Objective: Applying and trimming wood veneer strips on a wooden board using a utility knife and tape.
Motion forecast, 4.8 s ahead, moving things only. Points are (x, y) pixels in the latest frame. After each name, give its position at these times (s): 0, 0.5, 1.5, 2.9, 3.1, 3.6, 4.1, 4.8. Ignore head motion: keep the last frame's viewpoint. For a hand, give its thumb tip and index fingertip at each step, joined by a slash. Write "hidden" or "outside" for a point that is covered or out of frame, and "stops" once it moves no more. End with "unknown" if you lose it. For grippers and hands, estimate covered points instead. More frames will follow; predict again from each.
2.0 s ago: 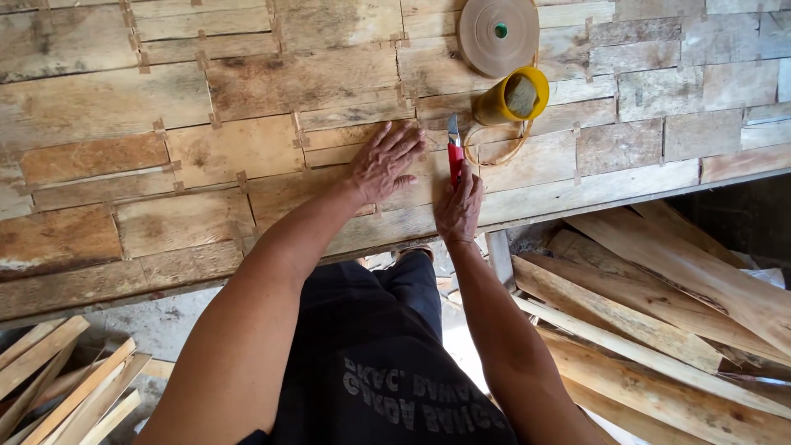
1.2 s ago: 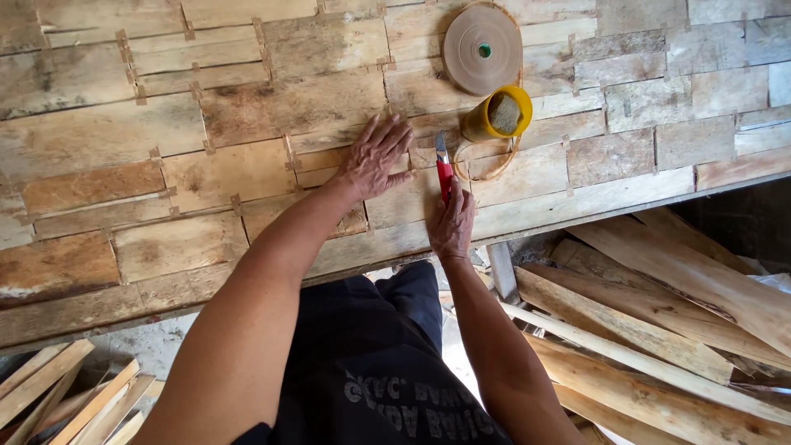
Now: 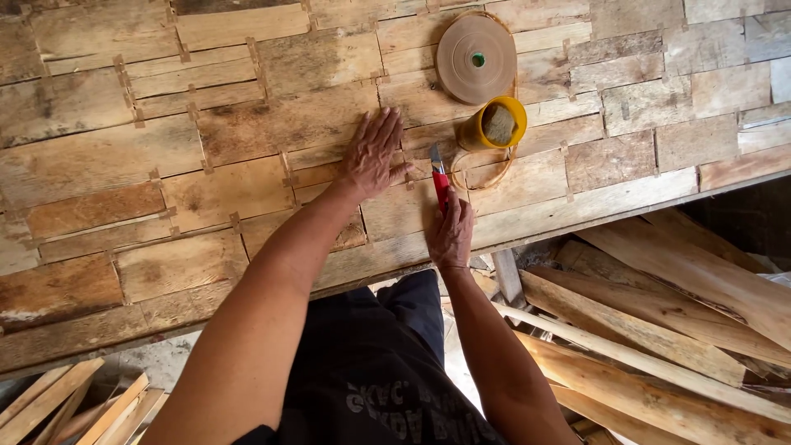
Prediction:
red utility knife: (441, 184) (442, 183) (442, 181) (444, 179) (444, 180) (449, 181) (452, 178) (453, 172)
left hand: (414, 167)/(400, 116) (402, 151)/(382, 100) (401, 101)/(376, 52) (348, 24)/outside (348, 46)/outside (340, 61)/(293, 19) (313, 55)/(258, 19) (333, 113)/(294, 60)
right hand: (439, 210)/(454, 185) (441, 209)/(454, 184) (440, 208)/(453, 183) (441, 206)/(454, 183) (442, 208)/(454, 184) (447, 206)/(459, 183) (449, 204)/(462, 181) (453, 198)/(465, 175)

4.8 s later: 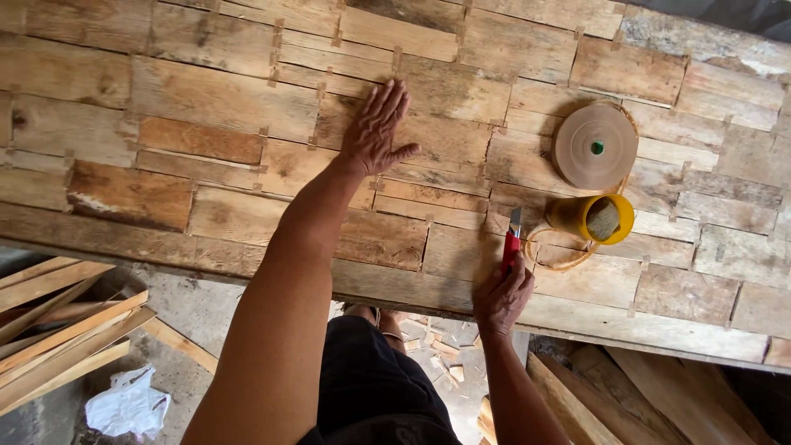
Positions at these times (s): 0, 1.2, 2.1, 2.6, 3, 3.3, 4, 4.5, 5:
red utility knife: (510, 245) (520, 243) (524, 252) (526, 249) (465, 259) (367, 261) (376, 241) stops
left hand: (422, 150)/(404, 89) (439, 272)/(440, 210) (450, 317)/(431, 268) (437, 333)/(416, 279) (352, 313)/(322, 265) (347, 312)/(320, 263) (319, 308)/(294, 257) (310, 340)/(304, 288) (294, 325)/(291, 280)
right hand: (500, 269)/(521, 252) (508, 263)/(528, 249) (514, 272)/(535, 256) (518, 266)/(537, 251) (464, 287)/(478, 261) (374, 286)/(380, 257) (379, 260)/(378, 256) stops

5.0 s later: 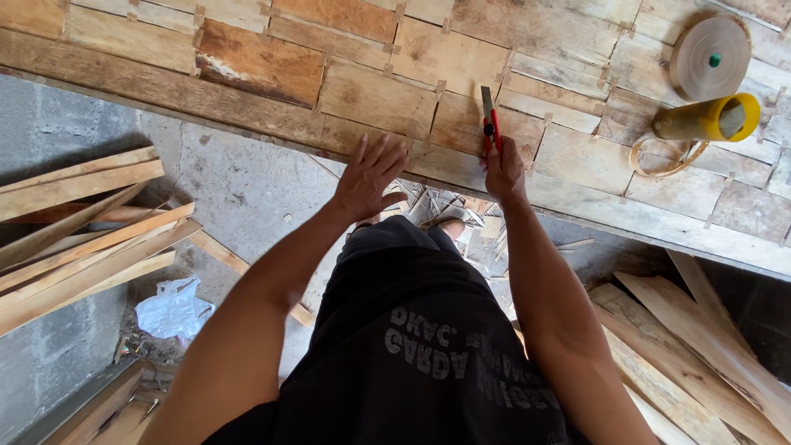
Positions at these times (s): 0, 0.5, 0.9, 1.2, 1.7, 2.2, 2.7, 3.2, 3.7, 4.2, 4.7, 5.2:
red utility knife: (491, 126) (489, 123) (495, 124) (508, 124) (497, 63) (483, 53) (484, 49) (478, 62) (460, 30) (431, 17) (444, 17) outside
left hand: (409, 198)/(406, 155) (417, 185)/(425, 133) (452, 145)/(445, 92) (454, 138)/(446, 83) (449, 163)/(443, 108) (457, 153)/(440, 108) (459, 155)/(439, 107) (447, 164)/(436, 112) (405, 118)/(384, 61) (394, 112)/(384, 54) (386, 108)/(379, 52) (397, 72)/(389, 18)
right hand: (492, 146)/(488, 141) (493, 143)/(488, 140) (496, 143)/(491, 141) (500, 146)/(495, 144) (471, 77)/(486, 69) (463, 69)/(474, 61) (462, 65)/(473, 56) (458, 89)/(467, 80) (433, 40)/(446, 36) (411, 27)/(421, 24) (419, 29)/(426, 25) outside

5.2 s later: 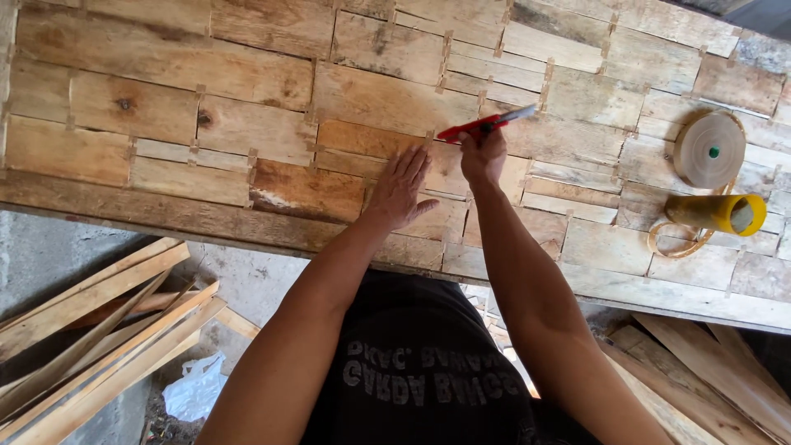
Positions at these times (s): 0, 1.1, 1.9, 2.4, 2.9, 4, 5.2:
red utility knife: (486, 125) (480, 111) (508, 122) (523, 146) (513, 144) (525, 77) (536, 62)
left hand: (439, 203)/(428, 155) (436, 188)/(422, 138) (438, 191)/(427, 142) (434, 189)/(430, 144) (429, 187)/(430, 142) (446, 195)/(445, 143) (452, 195)/(449, 141)
right hand: (466, 132)/(476, 127) (456, 125)/(467, 120) (496, 132)/(505, 127) (500, 145)/(510, 144) (484, 149)/(497, 147) (512, 87)/(522, 83) (516, 79)/(525, 73)

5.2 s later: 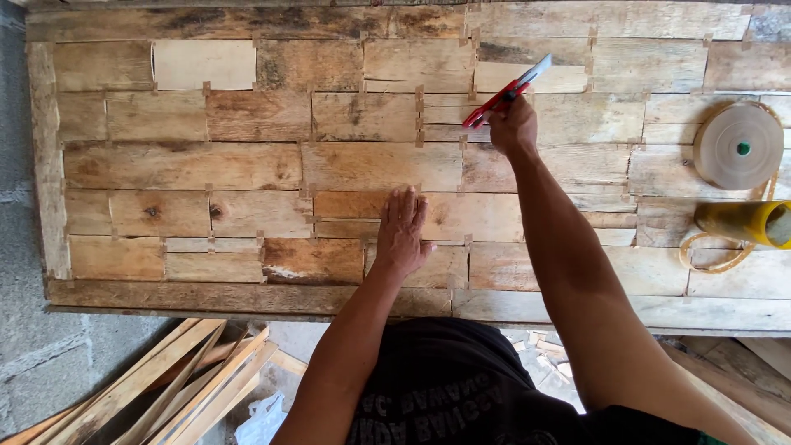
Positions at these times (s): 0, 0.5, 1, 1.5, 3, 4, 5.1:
red utility knife: (507, 93) (437, 103) (451, 95) (443, 88) (452, 63) (504, 53) (523, 33)
right hand: (489, 114)/(497, 106) (430, 123)/(441, 113) (436, 120)/(443, 110) (437, 102)/(447, 92) (429, 90)/(441, 80) (488, 72)/(500, 62) (504, 57)/(506, 50)

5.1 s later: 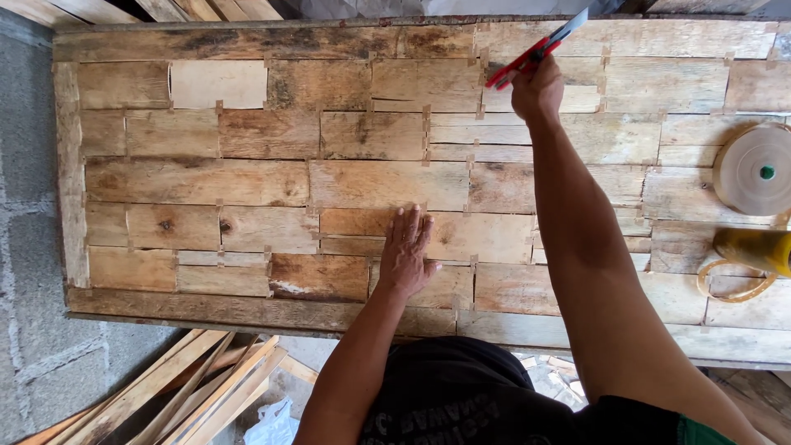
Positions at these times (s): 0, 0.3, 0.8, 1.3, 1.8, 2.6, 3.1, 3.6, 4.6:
red utility knife: (534, 53) (542, 40) (528, 17) (527, 9) (399, 66) (333, 116) (319, 124) (330, 153) (317, 168)
left hand: (439, 265)/(429, 213) (441, 264)/(429, 212) (444, 261)/(433, 210) (444, 258)/(432, 207) (442, 260)/(431, 208) (394, 273)/(381, 225) (332, 285)/(303, 240) (331, 298)/(303, 243) (324, 308)/(302, 253)
right hand: (514, 76)/(517, 70) (511, 54)/(521, 45) (506, 34)/(521, 23) (498, 20)/(505, 17) (385, 87)/(397, 75) (327, 137)/(335, 127) (313, 144)/(320, 132) (322, 172)/(331, 164) (312, 185)/(316, 174)

